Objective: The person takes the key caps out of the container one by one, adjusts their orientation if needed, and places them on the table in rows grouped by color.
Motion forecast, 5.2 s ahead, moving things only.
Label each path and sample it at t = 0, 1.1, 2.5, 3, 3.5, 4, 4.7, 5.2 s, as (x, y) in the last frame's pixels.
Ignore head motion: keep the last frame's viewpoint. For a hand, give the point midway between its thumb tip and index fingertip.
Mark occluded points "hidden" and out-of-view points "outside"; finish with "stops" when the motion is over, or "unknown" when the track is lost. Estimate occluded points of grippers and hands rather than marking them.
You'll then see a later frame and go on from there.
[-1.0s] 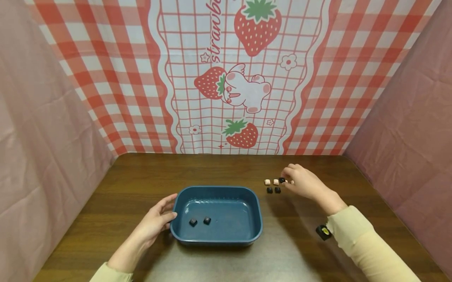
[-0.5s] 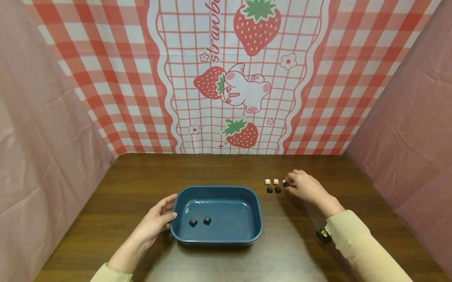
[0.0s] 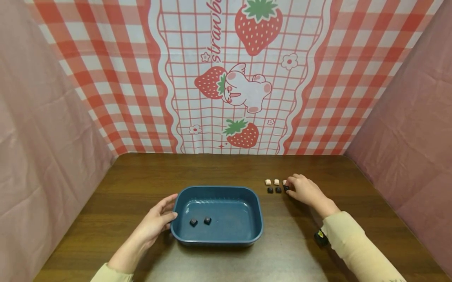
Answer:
right hand: (291, 189) (288, 187) (263, 189) (246, 194) (227, 203) (216, 214) (212, 222) (215, 223)

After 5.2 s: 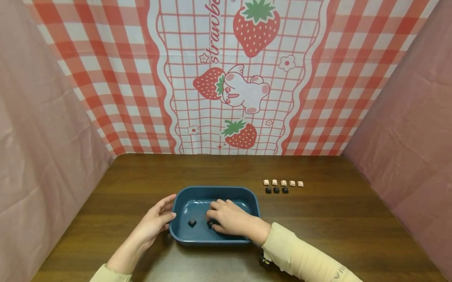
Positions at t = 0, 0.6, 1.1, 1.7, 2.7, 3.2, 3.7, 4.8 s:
black key cap: (210, 224) (213, 222) (220, 214) (235, 202) (262, 187) (275, 182) (288, 180) (294, 189)
right hand: (213, 223) (217, 220) (224, 214) (238, 203) (266, 188) (279, 183) (290, 181) (297, 188)

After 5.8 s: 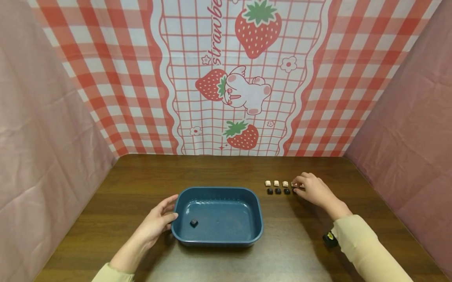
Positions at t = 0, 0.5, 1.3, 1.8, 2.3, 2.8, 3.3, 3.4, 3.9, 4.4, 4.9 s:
black key cap: (194, 223) (194, 223) (194, 223) (194, 223) (194, 223) (194, 223) (194, 223) (194, 223) (194, 223) (194, 224) (201, 229)
right hand: (297, 187) (291, 183) (275, 180) (260, 185) (243, 193) (225, 202) (211, 212) (209, 214) (203, 221) (201, 226) (206, 228)

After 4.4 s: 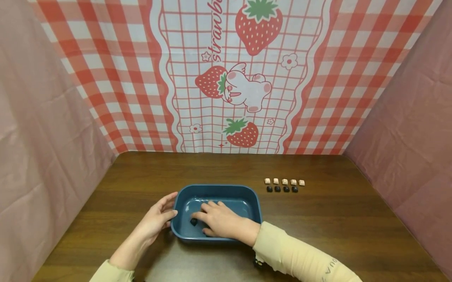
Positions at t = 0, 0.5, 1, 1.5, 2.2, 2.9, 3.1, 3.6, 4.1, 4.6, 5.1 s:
black key cap: (194, 222) (200, 227) (207, 221) (218, 209) (237, 199) (261, 185) (270, 182) (286, 180) (298, 180) (302, 183) (304, 188)
right hand: (201, 223) (205, 226) (212, 220) (222, 209) (241, 199) (265, 185) (273, 183) (290, 180) (302, 180) (305, 183) (308, 188)

